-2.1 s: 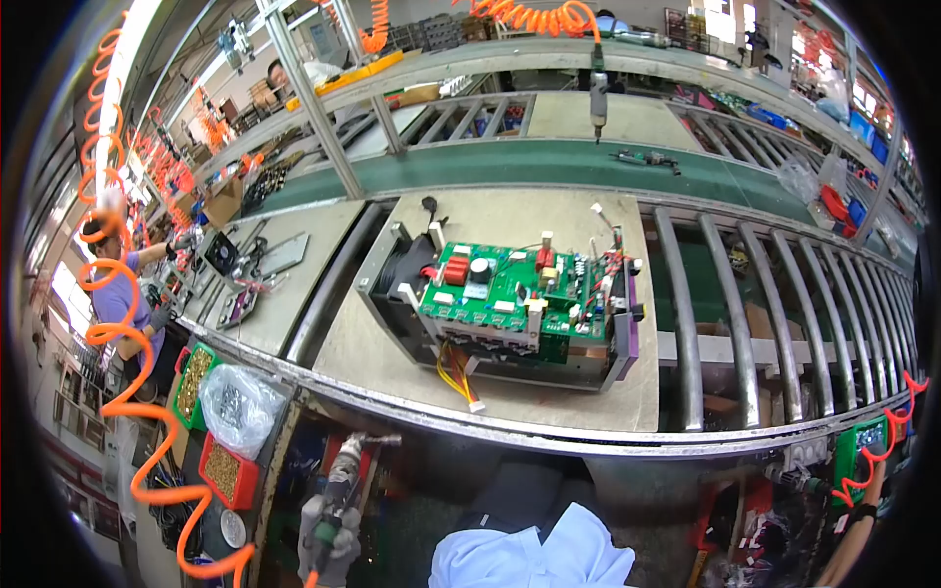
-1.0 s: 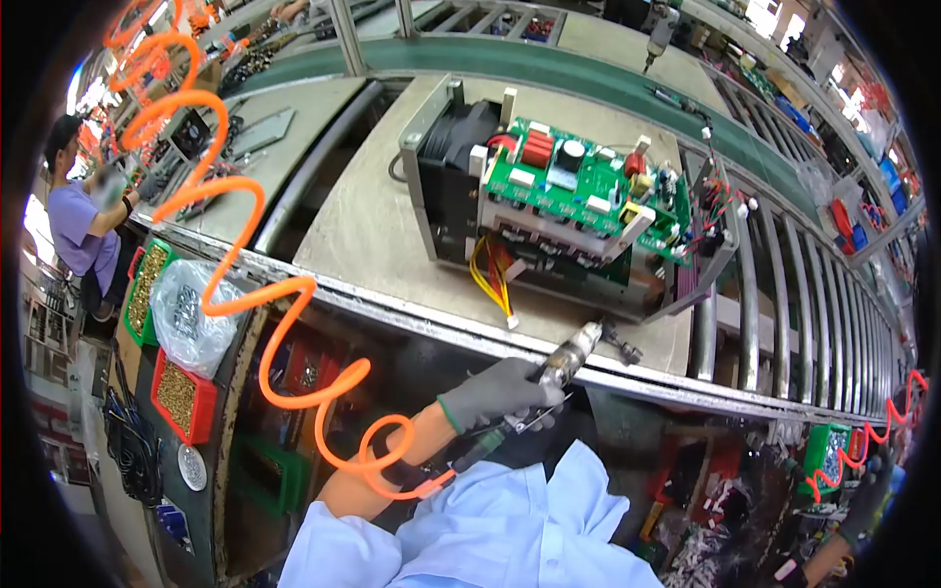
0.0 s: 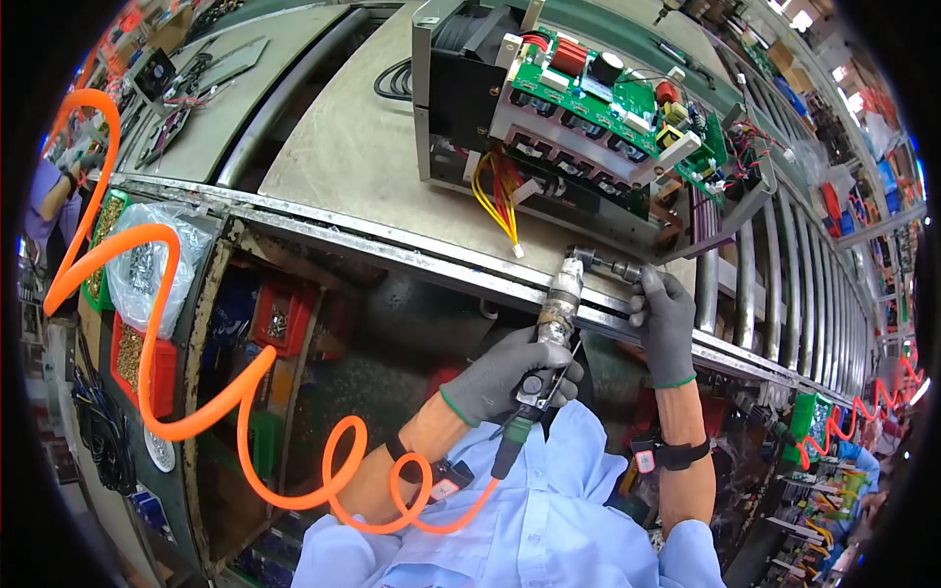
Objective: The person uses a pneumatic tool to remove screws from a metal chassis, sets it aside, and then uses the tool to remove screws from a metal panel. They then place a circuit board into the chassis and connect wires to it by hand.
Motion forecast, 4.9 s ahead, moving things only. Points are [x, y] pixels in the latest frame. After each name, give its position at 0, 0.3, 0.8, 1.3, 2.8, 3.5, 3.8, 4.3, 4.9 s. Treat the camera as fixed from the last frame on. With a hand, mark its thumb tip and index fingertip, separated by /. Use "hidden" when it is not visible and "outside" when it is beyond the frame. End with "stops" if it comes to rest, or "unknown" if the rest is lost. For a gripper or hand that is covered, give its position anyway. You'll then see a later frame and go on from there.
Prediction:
right-angle pneumatic wrench: [548, 348] [556, 347] [586, 317] [597, 304] [614, 306] [587, 348] [585, 351] [602, 338] [613, 332]
left hand: [565, 355]/[570, 350] [579, 357]/[580, 351] [614, 329]/[607, 322] [624, 312]/[615, 309] [641, 307]/[630, 307] [612, 365]/[603, 355] [609, 366]/[602, 360] [626, 357]/[617, 351] [636, 356]/[626, 347]
right hand: [649, 270]/[639, 279] [647, 267]/[641, 286] [668, 237]/[710, 215] [671, 231]/[694, 217] [676, 228]/[694, 212] [680, 287]/[666, 278] [677, 287]/[665, 278] [686, 272]/[678, 268] [688, 270]/[676, 268]

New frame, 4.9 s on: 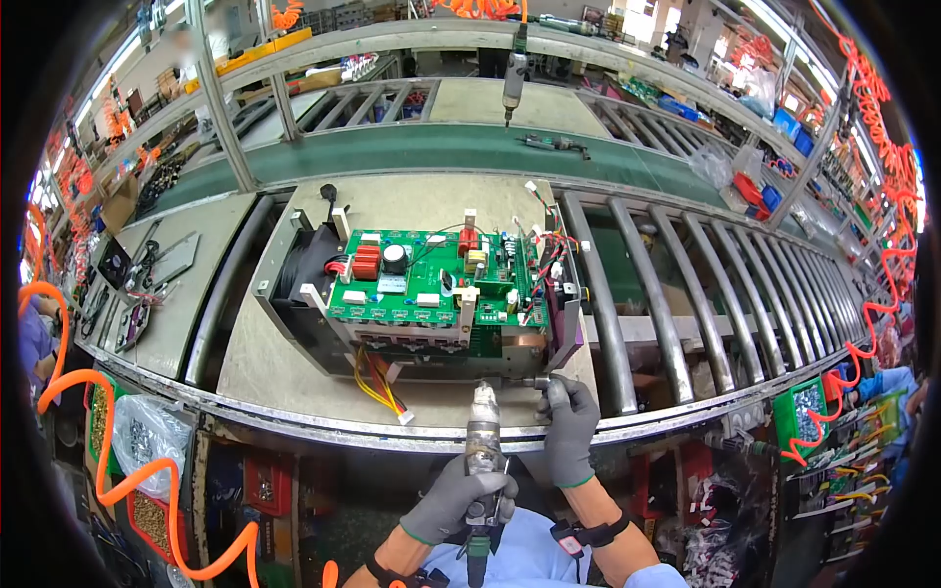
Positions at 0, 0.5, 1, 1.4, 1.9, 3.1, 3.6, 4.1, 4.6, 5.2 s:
right-angle pneumatic wrench: [482, 465] [503, 436] [511, 420] [498, 413] [495, 416] [410, 518] [288, 539] [246, 489] [209, 422] [198, 424]
beige pallet board: [415, 300] [415, 300] [415, 300] [415, 300] [415, 300] [415, 300] [415, 300] [415, 300] [415, 300] [382, 314]
left hand: [503, 480]/[504, 471] [519, 424]/[517, 419] [520, 387]/[525, 393] [509, 377]/[518, 390] [507, 371]/[512, 382] [437, 527]/[440, 523] [300, 548]/[307, 539] [237, 478]/[242, 472] [208, 414]/[206, 408] [232, 346]/[221, 352]
right hand: [555, 382]/[547, 383] [551, 384]/[569, 354] [536, 383]/[548, 359] [536, 382]/[545, 357] [535, 384]/[547, 350] [528, 417]/[532, 399] [433, 413]/[435, 391] [426, 419]/[433, 391] [427, 413]/[432, 386] [467, 398]/[466, 380]

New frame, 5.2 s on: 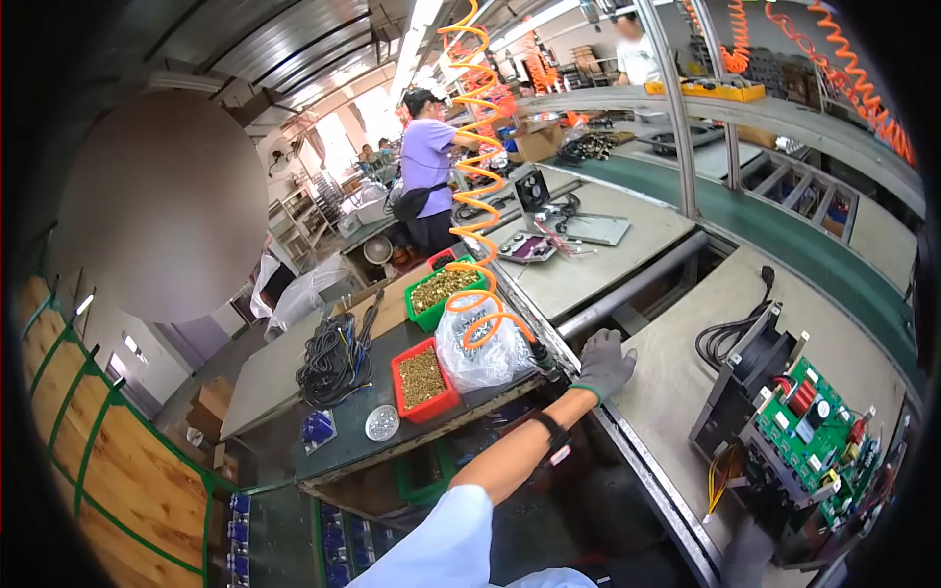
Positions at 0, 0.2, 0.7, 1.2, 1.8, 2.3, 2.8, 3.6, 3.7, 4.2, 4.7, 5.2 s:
beige pallet board: [581, 247] [581, 247] [581, 247] [581, 247] [585, 242] [600, 257] [672, 329] [804, 454] stops
metal chassis base with fan and power cord: [566, 218] [566, 218] [566, 218] [566, 218] [566, 218] [566, 218] [566, 218] [820, 409] [824, 419] [827, 443] [776, 508] [772, 506]
grey panel with purple vent: [528, 247] [528, 247] [528, 247] [528, 247] [528, 247] [545, 255] [620, 322] [750, 496] [727, 506] [671, 310] [864, 328] [879, 442]

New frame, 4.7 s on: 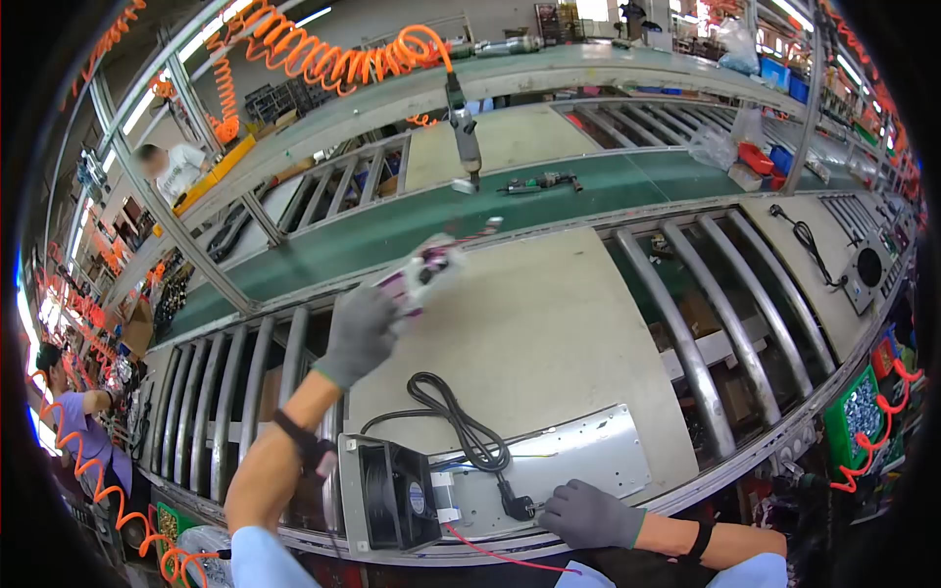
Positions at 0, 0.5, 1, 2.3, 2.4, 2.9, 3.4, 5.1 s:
metal chassis base with fan and power cord: [485, 482] [479, 487] [487, 479] [495, 457] [489, 458] [491, 453] [467, 454] [464, 452]
grey panel with purple vent: [416, 279] [544, 307] stops
left hand: [402, 320]/[395, 314] [443, 416]/[462, 407] [381, 416]/[377, 394] [356, 427]/[368, 426] [354, 430]/[367, 432] [350, 444]/[369, 451] outside/[287, 587] unknown
right hand: [557, 528]/[550, 522] [551, 528]/[546, 520] [538, 547]/[541, 541] [489, 492]/[490, 488] [472, 490]/[474, 480] [468, 467]/[474, 450] [471, 493]/[479, 468] unknown

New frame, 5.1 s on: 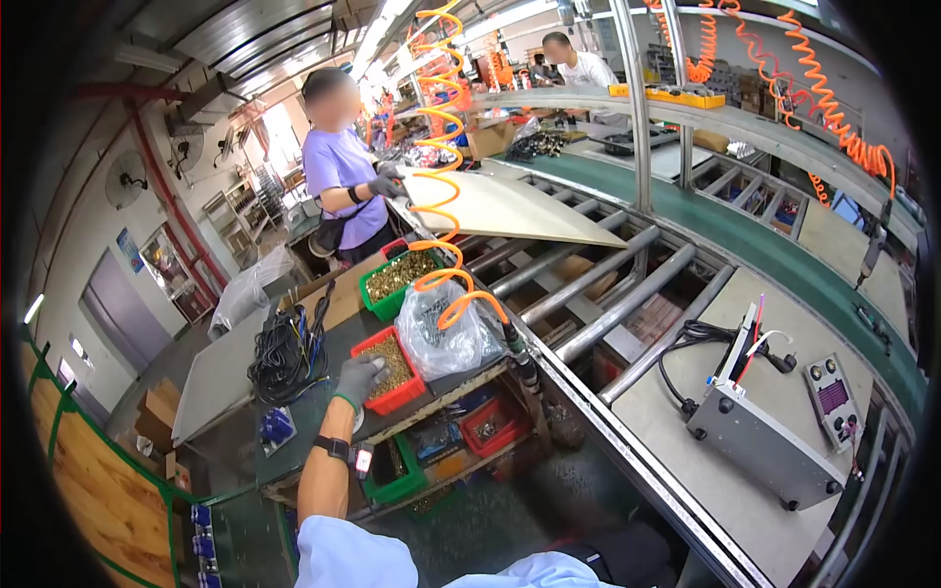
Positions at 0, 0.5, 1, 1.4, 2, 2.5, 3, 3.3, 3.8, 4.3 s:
straight pneumatic screwdriver with red tip: hidden hidden hidden outside [732, 584] [725, 572] [677, 556] [653, 553] [634, 549] [671, 540]

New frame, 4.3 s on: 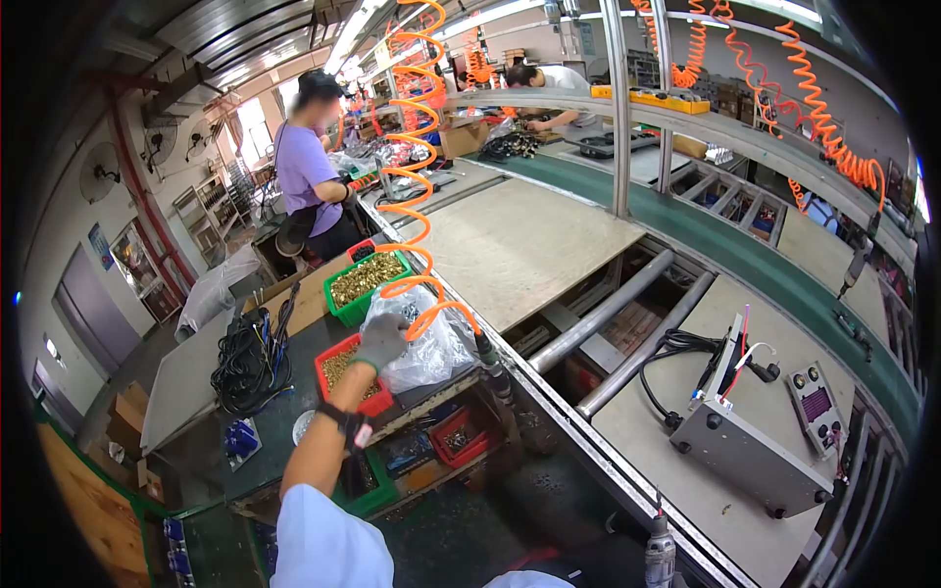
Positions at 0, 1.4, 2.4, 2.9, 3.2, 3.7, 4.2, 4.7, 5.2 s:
straight pneumatic screwdriver with red tip: [660, 559] [667, 563] [689, 574] outside outside outside [737, 575] [732, 569] [747, 562]
left hand: [412, 335]/[409, 333] [401, 337]/[399, 326] [574, 470]/[575, 473] [714, 492]/[717, 488] [710, 473]/[713, 469] [708, 494]/[710, 491] [464, 409]/[460, 408] [481, 394]/[488, 383] [818, 421]/[810, 423]
right hand: outside/[650, 586] outside/[663, 583] outside outside outside outside outside/[721, 587] outside [716, 587]/outside

